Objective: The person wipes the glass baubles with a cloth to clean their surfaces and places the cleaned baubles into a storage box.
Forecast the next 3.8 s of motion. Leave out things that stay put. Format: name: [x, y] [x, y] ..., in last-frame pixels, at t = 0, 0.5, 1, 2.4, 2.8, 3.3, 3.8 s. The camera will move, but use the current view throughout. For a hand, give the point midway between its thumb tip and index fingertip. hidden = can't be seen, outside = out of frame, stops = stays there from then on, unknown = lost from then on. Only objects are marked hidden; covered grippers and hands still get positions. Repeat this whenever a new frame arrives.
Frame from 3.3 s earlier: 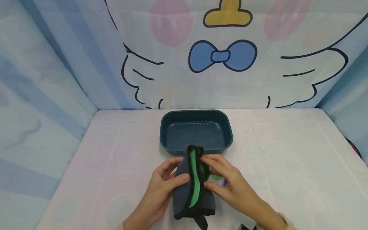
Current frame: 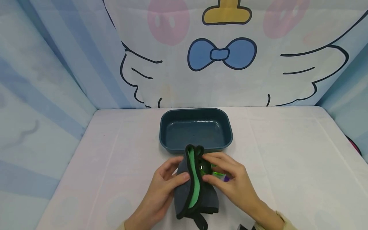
gray and green cleaning cloth: [193, 184] [192, 184] [192, 183] [190, 182] [185, 180] [176, 181] [171, 186]
green glass bauble: [205, 168] [203, 169] [204, 167] [203, 167] [198, 163] [193, 148] [190, 138]
left hand: [189, 165] [188, 165] [188, 164] [187, 163] [180, 161] [170, 163] [166, 166]
right hand: [203, 165] [203, 167] [203, 165] [202, 165] [198, 163] [193, 147] [189, 137]

